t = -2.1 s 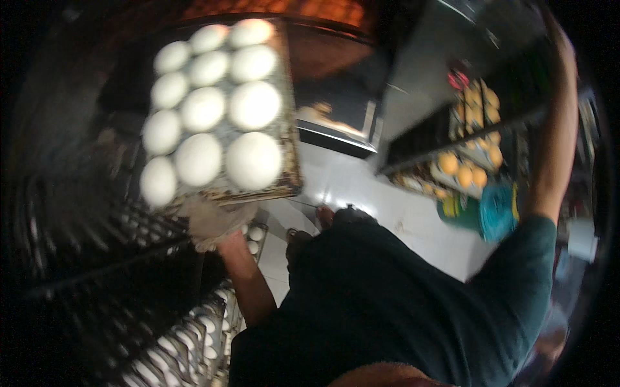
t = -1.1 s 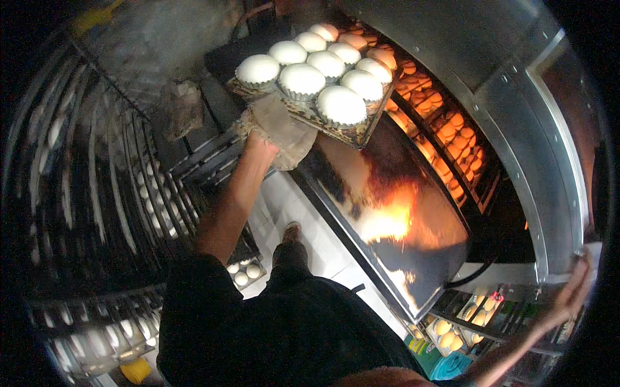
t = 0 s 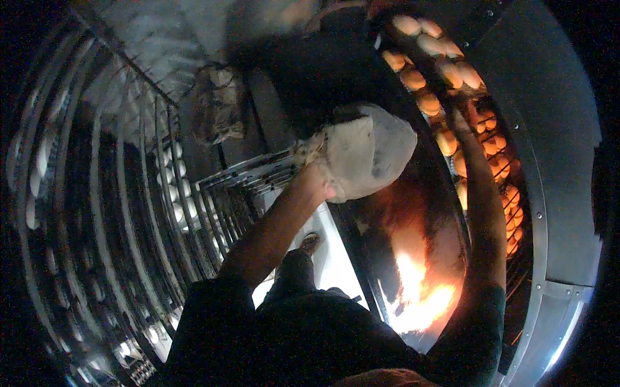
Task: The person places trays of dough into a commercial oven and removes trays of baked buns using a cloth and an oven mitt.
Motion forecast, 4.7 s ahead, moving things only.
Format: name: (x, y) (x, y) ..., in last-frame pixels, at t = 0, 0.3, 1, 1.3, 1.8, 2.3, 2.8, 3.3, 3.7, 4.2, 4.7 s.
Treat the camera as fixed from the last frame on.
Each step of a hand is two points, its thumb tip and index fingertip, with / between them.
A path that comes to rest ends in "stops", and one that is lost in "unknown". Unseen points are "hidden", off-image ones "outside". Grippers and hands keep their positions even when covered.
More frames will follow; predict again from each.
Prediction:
dark stained tray of dough: (438, 53) (473, 59) hidden hidden hidden hidden hidden hidden hidden hidden hidden
silver tray of dough: hidden hidden (206, 175) (206, 175) (215, 196) (213, 220) (213, 254) (214, 278) (218, 290) (220, 337) (233, 358)
grey-brown cloth: (363, 153) (394, 174) (245, 333) (204, 342) (203, 356) (199, 344) (207, 338) (208, 312) (208, 329) (196, 378) (178, 367)
left hand: (345, 167)/(352, 165) (381, 178)/(390, 173) (231, 335)/(240, 331) (208, 344)/(211, 342) (199, 358)/(203, 356) (198, 348)/(200, 345) (211, 345)/(205, 336) (204, 306)/(209, 301) (201, 327)/(205, 323) (189, 380)/(200, 376) (175, 357)/(184, 352)
right hand: (439, 137)/(441, 133) (465, 101)/(467, 96) (266, 309)/(265, 300) (225, 245)/(227, 244) (225, 190)/(226, 191) (227, 226)/(226, 230) (231, 267)/(228, 272) (243, 304)/(240, 305) (275, 304)/(269, 305) (285, 373)/(281, 375) outside

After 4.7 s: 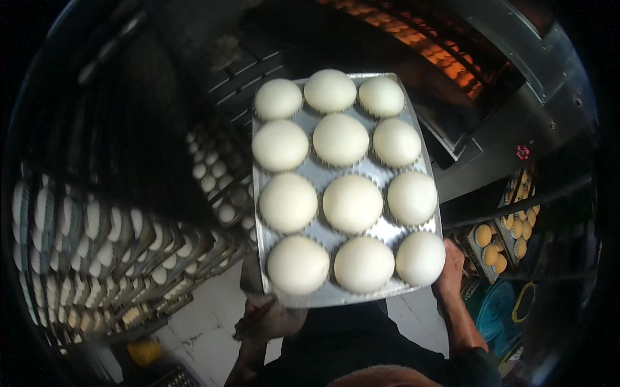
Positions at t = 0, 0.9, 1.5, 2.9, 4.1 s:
silver tray of dough: (347, 182) (402, 19) (400, 10) hidden hidden
silver tray of dough: hidden hidden hidden (241, 204) (313, 257)
grey-brown cloth: (269, 312) (352, 44) (379, 29) (256, 274) (286, 348)
left hand: (260, 298)/(266, 287) (357, 25)/(365, 27) (375, 18)/(381, 21) (250, 277)/(257, 271) (290, 338)/(286, 333)
right hand: (444, 243)/(433, 257) (433, 66)/(437, 63) (429, 53)/(436, 46) (282, 200)/(282, 197) (399, 270)/(395, 283)

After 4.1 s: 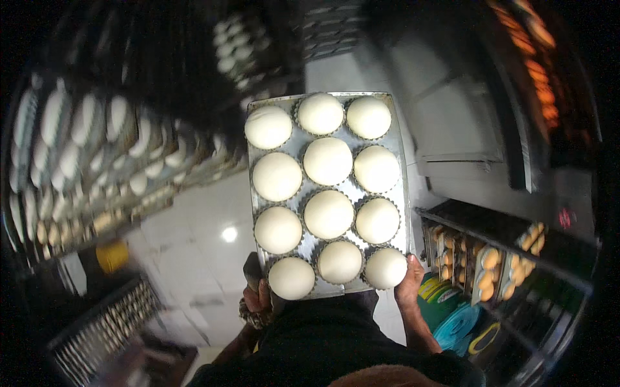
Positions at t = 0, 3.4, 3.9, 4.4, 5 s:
grey-brown cloth: (255, 290) (373, 247) (408, 286) (437, 306) (468, 284)
yellow-edged round oven mitt: (484, 338) (484, 338) (484, 338) (484, 338) (492, 326)
left hand: (263, 280)/(261, 270) (364, 215)/(382, 215) (410, 268)/(417, 265) (447, 294)/(447, 291) (472, 282)/(481, 266)

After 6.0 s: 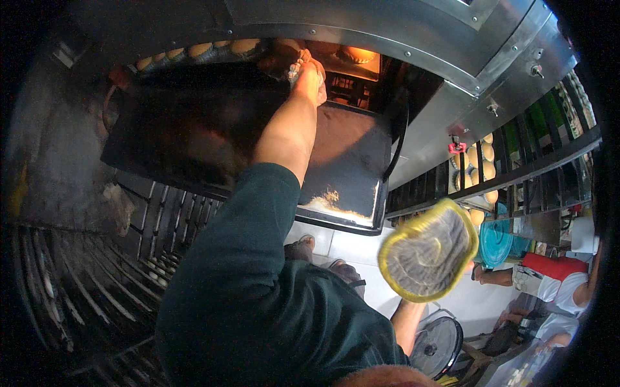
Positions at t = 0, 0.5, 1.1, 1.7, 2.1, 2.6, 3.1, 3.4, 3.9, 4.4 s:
tray of baked buns: (337, 55) (314, 78) (309, 204) (377, 334) (450, 308) (475, 256) (484, 192) (492, 158) stops
grey-brown cloth: (295, 68) (275, 129) (266, 281) (321, 381) (386, 362) (433, 314) (460, 220) (451, 237) (299, 290) (202, 67)
yellow-edged round oven mitt: (427, 252) (360, 176) (367, 276) (404, 371) (441, 361) (470, 308) (462, 275) (468, 237) (425, 200) (356, 183)
left hand: (308, 58)/(313, 61) (288, 93)/(291, 100) (294, 262)/(285, 256) (341, 372)/(330, 368) (409, 359)/(408, 355) (447, 310)/(442, 307) (474, 222)/(469, 216) (463, 242)/(459, 236) (323, 271)/(315, 263) (220, 70)/(216, 69)
right hand: (468, 253)/(448, 222) (392, 154)/(371, 148) (386, 259)/(378, 246) (418, 365)/(411, 352) (454, 357)/(452, 344) (483, 301)/(478, 295) (470, 272)/(465, 265) (473, 235)/(469, 230) (410, 231)/(418, 206) (340, 211)/(348, 171)

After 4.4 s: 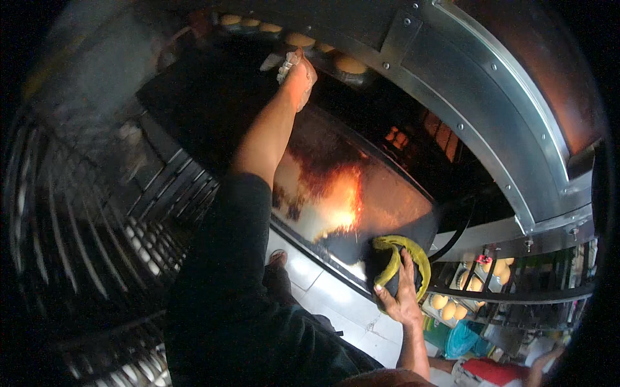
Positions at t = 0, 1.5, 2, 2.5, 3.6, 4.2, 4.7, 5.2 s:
tray of baked buns: (325, 54) (330, 358) (381, 382) (420, 359) (436, 321) (458, 316) hidden hidden
tray of baked buns: (250, 25) (250, 25) (250, 25) (250, 25) (250, 25) (250, 25) (250, 25) (228, 24)
grey-brown cloth: (289, 66) outside outside outside (389, 350) (418, 326) (223, 183) (237, 42)
yellow-edged round oven mitt: (399, 269) (390, 359) outside (425, 378) (421, 368) (427, 360) (362, 246) (352, 229)
left hand: (307, 80)/(302, 76) outside outside outside/(374, 386) (397, 350)/(397, 345) (424, 333)/(426, 324) (232, 196)/(222, 172) (245, 37)/(245, 35)
right hand: (373, 289)/(394, 253) (395, 354)/(383, 343) outside/(400, 385) (427, 375)/(423, 369) (435, 364)/(429, 359) (430, 369)/(430, 356) (358, 277)/(365, 238) (329, 253)/(356, 216)

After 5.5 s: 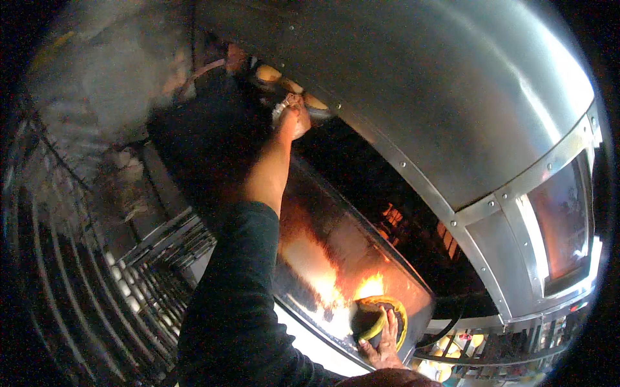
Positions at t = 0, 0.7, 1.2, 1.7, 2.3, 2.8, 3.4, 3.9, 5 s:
tray of baked buns: (293, 89) (306, 253) (322, 352) outside outside outside (426, 383) (431, 375) hidden
grey-brown cloth: (289, 110) (273, 307) outside outside outside outside outside outside (211, 381)
yellow-edged round oven mitt: (380, 323) (365, 346) outside outside outside outside outside outside (375, 349)
left hand: (295, 112)/(294, 111) (324, 304)/(311, 283) outside/(315, 376) outside outside outside outside (390, 380)/(394, 381) (212, 386)/(212, 384)
right hand: (357, 341)/(383, 310) (383, 345)/(370, 330) outside/(347, 383) outside outside outside outside outside (240, 334)/(240, 333)

